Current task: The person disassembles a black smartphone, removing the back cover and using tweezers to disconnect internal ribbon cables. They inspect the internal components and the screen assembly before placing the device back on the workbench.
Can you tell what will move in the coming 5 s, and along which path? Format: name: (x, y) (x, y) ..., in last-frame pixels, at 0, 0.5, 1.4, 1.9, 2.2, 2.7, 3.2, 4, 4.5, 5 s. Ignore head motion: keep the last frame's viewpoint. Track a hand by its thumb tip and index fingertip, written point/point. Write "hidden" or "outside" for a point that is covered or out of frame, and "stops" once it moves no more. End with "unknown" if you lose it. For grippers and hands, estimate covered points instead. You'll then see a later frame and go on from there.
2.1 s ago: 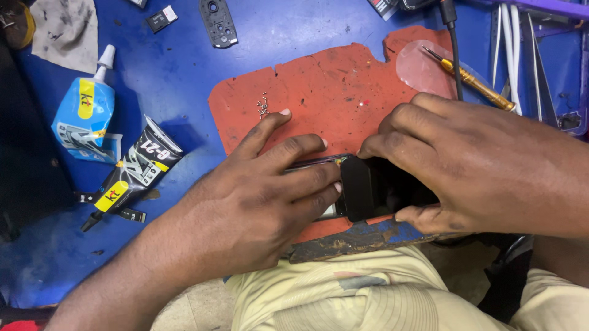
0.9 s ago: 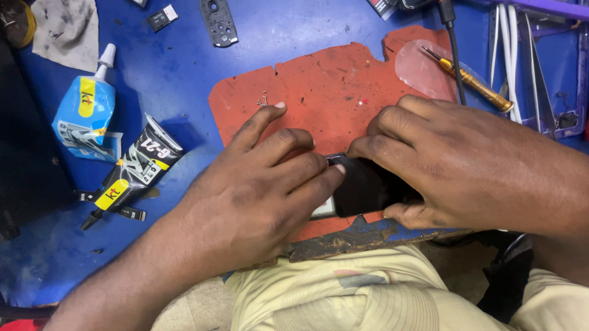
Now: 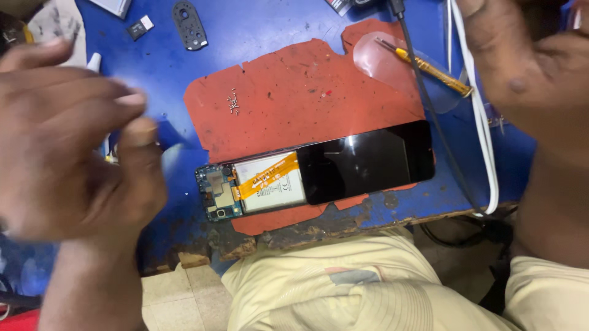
black smartphone screen assembly with copper-coloured back: (366, 163) (368, 167) (275, 186) (230, 209) (220, 195) (255, 115) (292, 88) (295, 87) (325, 97) (331, 90)
left hand: (155, 115)/(142, 103) (351, 218)/(358, 155) (318, 238)/(235, 157) (273, 232)/(185, 169) (265, 234)/(178, 161) (283, 191)/(225, 109) (309, 160)/(259, 96) (315, 158)/(262, 86) (339, 174)/(261, 106) (277, 199)/(258, 131)
right hand: (450, 67)/(462, 48) (467, 49)/(477, 35) (442, 60)/(447, 47) (332, 163)/(325, 143) (333, 190)/(307, 179) (316, 187)/(304, 178) (313, 178)/(317, 176) (322, 183)/(316, 175) (344, 105)/(325, 44) (348, 86)/(336, 16)

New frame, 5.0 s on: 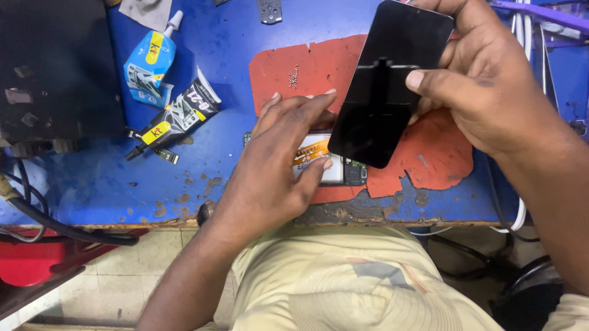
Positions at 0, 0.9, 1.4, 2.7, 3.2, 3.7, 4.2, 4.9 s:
black smartphone screen assembly with copper-coloured back: (390, 83) (391, 110) (365, 160) (418, 95) (406, 78) (397, 82) (395, 85) (394, 90)
left hand: (322, 164)/(329, 90) (344, 156)/(341, 90) (321, 151)/(320, 141) (348, 120)/(354, 95) (342, 165)/(354, 70) (350, 155)/(362, 68) (355, 163)/(362, 70) (348, 163)/(365, 90)
right hand: (412, 74)/(415, 12) (407, 169)/(418, 63) (417, 193)/(399, 123) (447, 120)/(454, 19) (442, 65)/(434, 4) (433, 73)/(430, 14) (428, 74)/(423, 20) (426, 79)/(420, 22)

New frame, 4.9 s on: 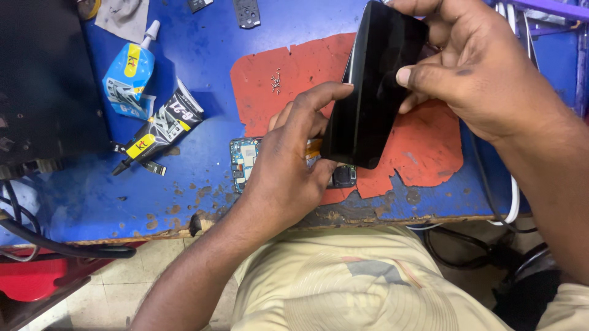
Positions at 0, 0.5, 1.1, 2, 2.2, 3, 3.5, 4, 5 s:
black smartphone screen assembly with copper-coloured back: (374, 85) (373, 86) (364, 86) (360, 89) (360, 90) (360, 88) (364, 86) (369, 78) (368, 74)
left hand: (333, 162)/(342, 87) (333, 165)/(350, 119) (329, 162)/(346, 119) (328, 163)/(343, 117) (327, 165)/(344, 121) (324, 162)/(343, 118) (280, 150)/(288, 112) (237, 167)/(230, 161) (295, 167)/(286, 156)
right hand: (406, 71)/(396, 13) (404, 73)/(390, 16) (375, 126)/(380, 13) (373, 185)/(358, 49) (373, 187)/(358, 51) (373, 183)/(358, 50) (374, 182)/(369, 44) (375, 174)/(375, 43) (372, 171)/(384, 31)

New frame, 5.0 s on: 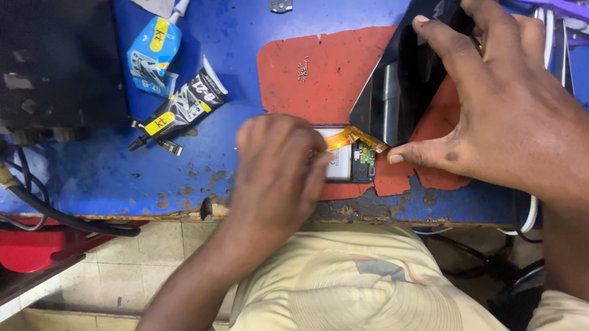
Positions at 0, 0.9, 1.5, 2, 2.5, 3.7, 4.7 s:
black smartphone screen assembly with copper-coloured back: (408, 69) (413, 68) (414, 70) (414, 69) (416, 69) (441, 52) (366, 214)
left hand: (326, 158)/(320, 145) (357, 147)/(345, 141) (358, 148)/(347, 138) (358, 148)/(347, 137) (356, 149)/(345, 141) (346, 139)/(336, 113) (382, 196)/(380, 173)
right hand: (400, 169)/(431, 25) (405, 169)/(437, 27) (405, 170)/(436, 27) (405, 168)/(437, 28) (407, 166)/(437, 26) (421, 152)/outside (411, 177)/(413, 171)

